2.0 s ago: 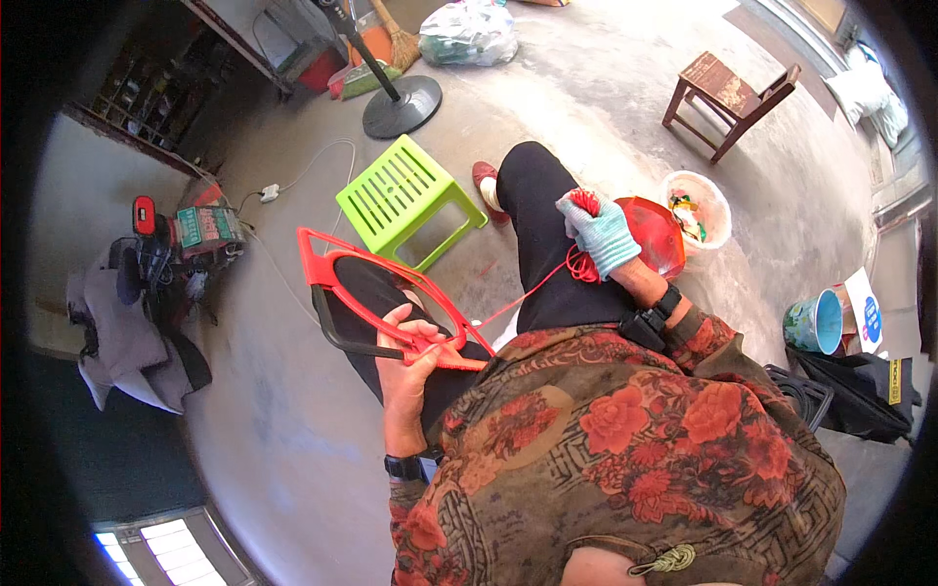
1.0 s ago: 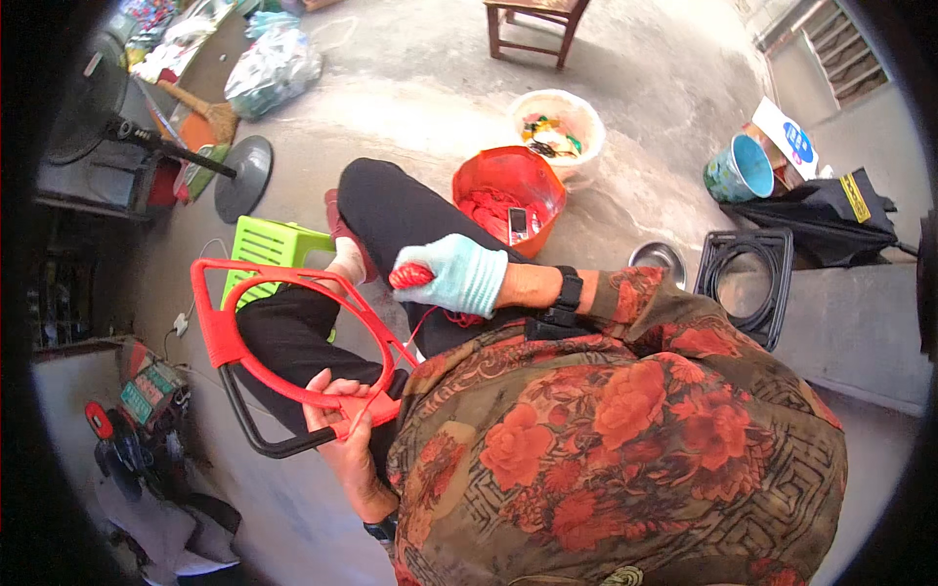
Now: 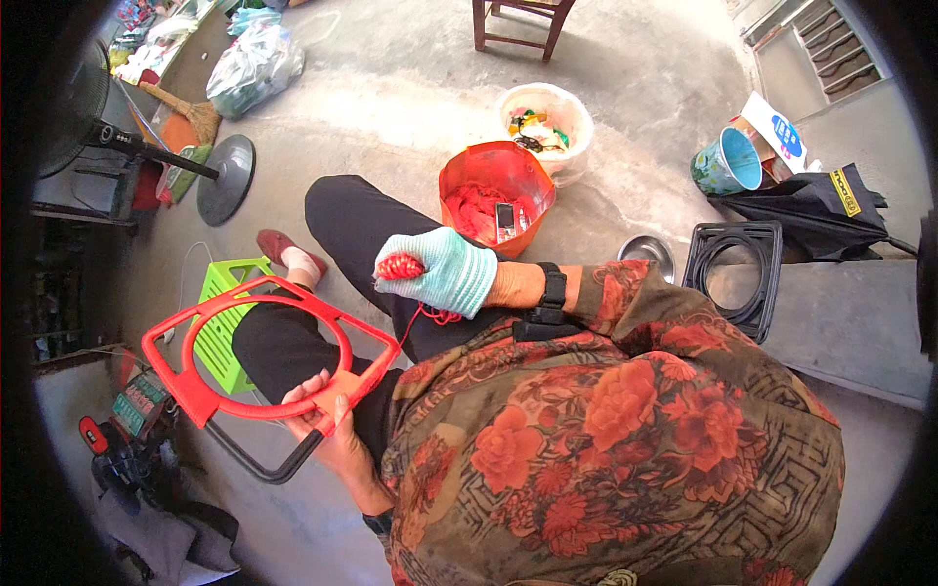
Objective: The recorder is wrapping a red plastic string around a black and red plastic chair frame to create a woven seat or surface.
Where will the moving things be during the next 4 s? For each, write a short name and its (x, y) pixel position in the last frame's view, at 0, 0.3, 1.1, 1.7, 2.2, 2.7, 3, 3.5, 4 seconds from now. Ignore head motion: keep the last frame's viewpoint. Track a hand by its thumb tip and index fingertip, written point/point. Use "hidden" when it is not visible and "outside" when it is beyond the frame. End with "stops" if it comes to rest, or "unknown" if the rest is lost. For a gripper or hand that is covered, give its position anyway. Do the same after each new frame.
red plastic chair frame with black handle: (267, 374) (275, 355) (269, 341) (219, 353) (219, 353) (261, 325) (261, 328) (255, 345) (254, 346)
bundle of red plastic string: (410, 275) (396, 282) (408, 298) (310, 376) (257, 525) (292, 339) (291, 324) (346, 382) (320, 360)
left hand: (343, 397)/(301, 384) (342, 372)/(309, 360) (340, 343)/(310, 330) (308, 406)/(282, 366) (262, 530)/(249, 524) (305, 363)/(297, 356) (296, 361)/(283, 349) (274, 409)/(296, 399) (335, 418)/(340, 409)
right hand: (380, 287)/(384, 270) (372, 299)/(373, 280) (380, 315)/(378, 303) (308, 400)/(269, 377) (347, 389)/(326, 407) (298, 354)/(273, 335) (289, 339)/(284, 325) (332, 395)/(340, 389) (324, 375)/(304, 355)

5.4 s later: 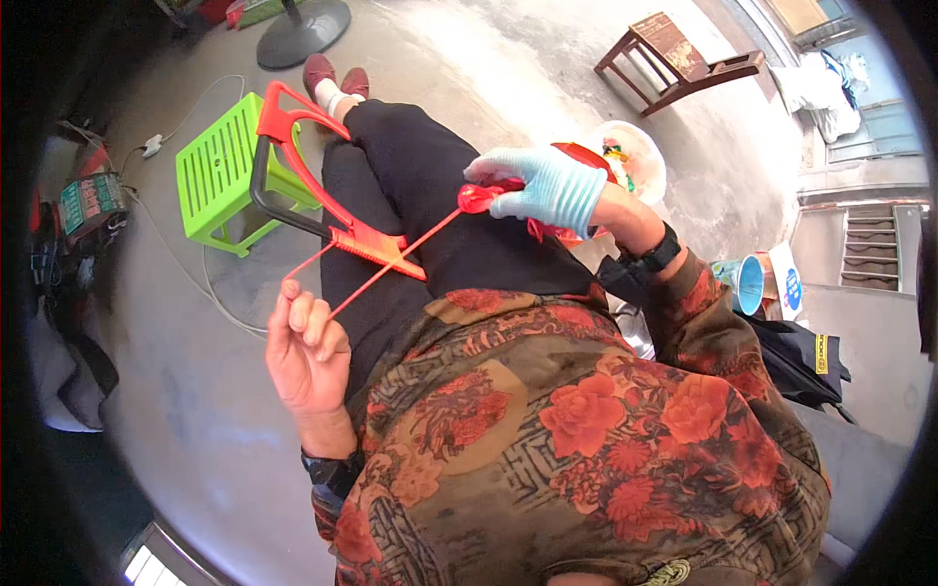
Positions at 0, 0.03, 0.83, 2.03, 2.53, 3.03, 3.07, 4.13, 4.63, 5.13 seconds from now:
bundle of red plastic string: (491, 196) (490, 193) (478, 179) (432, 79) (304, 222) (249, 561) (237, 576) (341, 262) (246, 226) (414, 171)
left hand: (282, 299)/(293, 291) (278, 297)/(288, 288) (313, 300)/(326, 298) (289, 229)/(268, 188) (267, 234)/(274, 220) outside outside (351, 231)/(332, 220) (239, 238)/(230, 221) (299, 251)/(327, 247)
right hand: (498, 212)/(468, 177) (499, 215)/(470, 180) (560, 84)/(550, 82) (431, 70)/(431, 51) (354, 180)/(350, 148) (353, 298)/(257, 243) (341, 299)/(258, 256) (457, 287)/(472, 324) (370, 112)/(380, 89) (434, 134)/(399, 145)

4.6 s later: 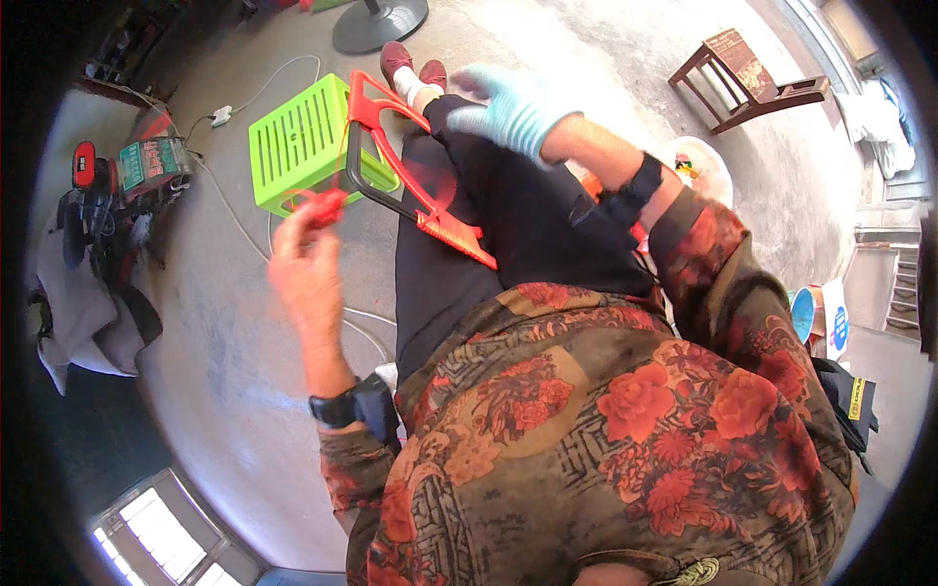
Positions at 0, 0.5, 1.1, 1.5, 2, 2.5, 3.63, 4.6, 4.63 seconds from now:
red plastic chair frame with black handle: (399, 171) (399, 171) (398, 168) (389, 172) (380, 161) (398, 177) stops
bundle of red plastic string: (322, 209) (510, 180) (477, 217) (441, 217) (394, 220) (319, 443) (297, 256) (585, 238) (567, 219)
left hand: (314, 220)/(306, 202) (380, 240)/(406, 239) (379, 342)/(397, 333) (369, 381)/(386, 382) (401, 222)/(400, 199) (251, 462)/(279, 464) (317, 259)/(307, 244) (341, 298)/(377, 297) (344, 302)/(378, 301)
right hand: (454, 112)/(464, 90) (533, 148)/(496, 153) (461, 247)/(466, 208) (431, 237)/(446, 201) (375, 180)/(387, 168) (382, 274)/(322, 218) (498, 164)/(480, 153) (582, 167)/(539, 194) (555, 160)/(519, 187)

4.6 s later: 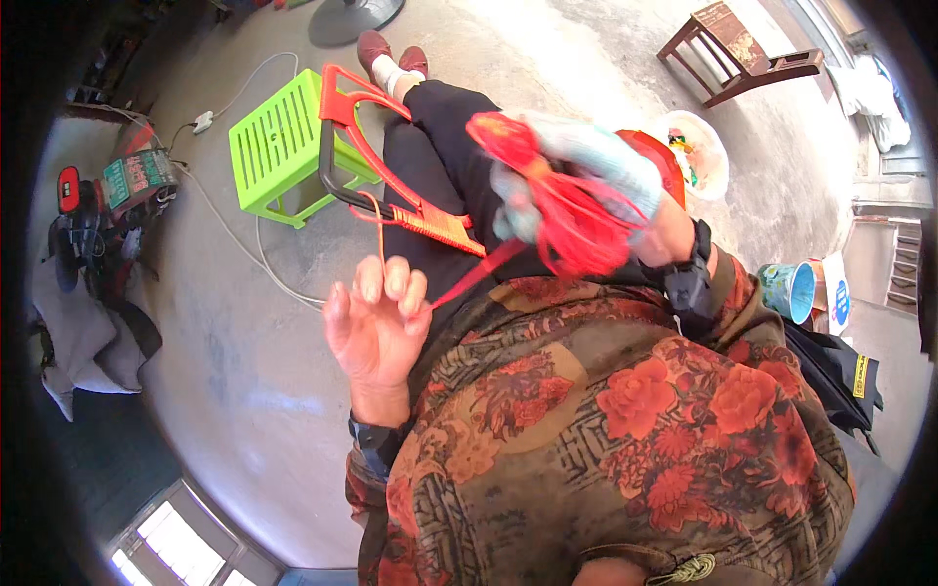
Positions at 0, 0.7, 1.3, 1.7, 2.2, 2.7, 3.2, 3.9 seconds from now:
red plastic chair frame with black handle: (378, 166) (378, 166) (358, 154) (357, 166) (357, 166) (365, 162) stops
bundle of red plastic string: (554, 195) (460, 164) (371, 194) (349, 252) (332, 370) (384, 247) (378, 242) (501, 234)
left hand: (326, 299)/(362, 295) (324, 313)/(344, 291) (360, 206)/(363, 189) (321, 246)/(336, 234) (336, 374)/(318, 330) (402, 225)/(374, 221) (365, 227)/(364, 220) (307, 258)/(349, 266)
right hand: (537, 132)/(500, 164) (410, 161)/(421, 155) (372, 182)/(378, 145) (421, 169)/(413, 122) (414, 297)/(419, 279) (445, 283)/(451, 280) (407, 168)/(385, 158) (495, 192)/(469, 217)

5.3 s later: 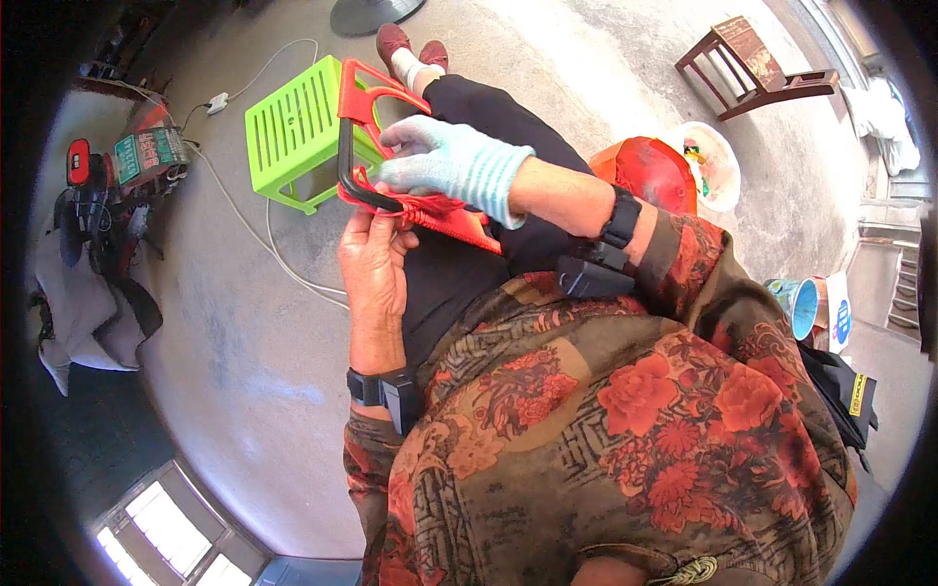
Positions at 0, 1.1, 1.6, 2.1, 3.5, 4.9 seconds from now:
red plastic chair frame with black handle: (390, 149) (394, 152) (394, 152) (394, 152) (386, 147) (384, 111)
bundle of red plastic string: (393, 202) (297, 543) (374, 294) (332, 239) (424, 219) (306, 364)
left hand: (383, 204)/(382, 186) (306, 553)/(293, 539) (364, 267)/(359, 252) (325, 238)/(316, 219) (399, 321)/(412, 316) (242, 338)/(266, 348)
right hand: (386, 176)/(395, 147) (386, 317)/(377, 296) (533, 307)/(520, 303) (528, 113)/(501, 118) (431, 243)/(430, 202) (393, 289)/(358, 249)

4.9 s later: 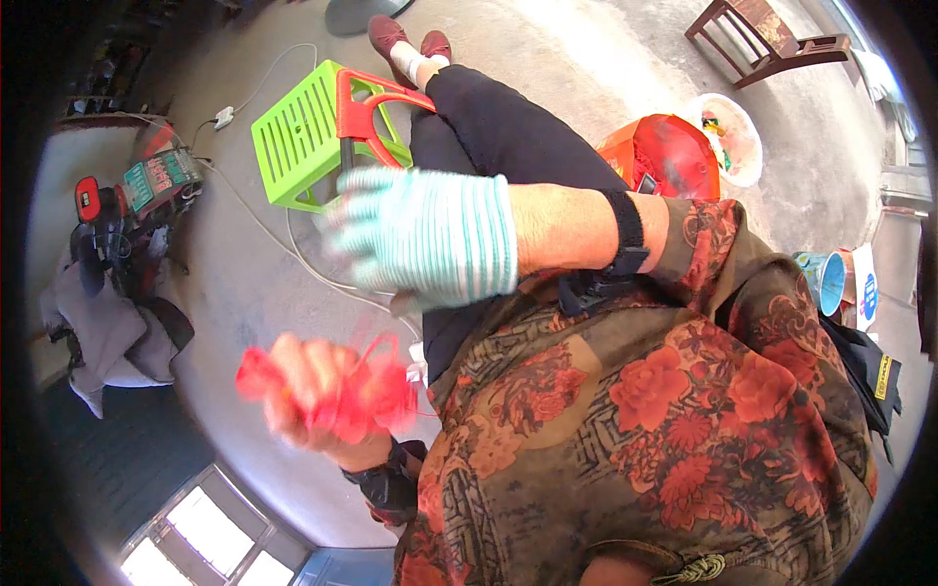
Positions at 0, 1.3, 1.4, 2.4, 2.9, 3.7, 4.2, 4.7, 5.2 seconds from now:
red plastic chair frame with black handle: (375, 129) (387, 175) (388, 175) (388, 167) (392, 175) (396, 168) (399, 172) (388, 166) (387, 172)
bundle of red plastic string: (330, 388) (406, 206) (411, 190) (441, 220) (496, 216) (501, 208) (509, 214) (499, 217) (492, 232)
left hand: (266, 372)/(291, 378) (383, 247)/(369, 221) (385, 244)/(368, 219) (417, 318)/(419, 312) (214, 419)/(159, 385) (230, 440)/(184, 407) (231, 472)/(195, 442) (216, 453)/(181, 414) (226, 425)/(197, 382)
right hand: (408, 306)/(368, 273) (415, 210)/(400, 193) (418, 199)/(405, 181) (435, 252)/(436, 214) (486, 252)/(473, 204) (488, 235)/(484, 206) (494, 240)/(491, 208) (490, 241)/(488, 210) (485, 251)/(481, 223)

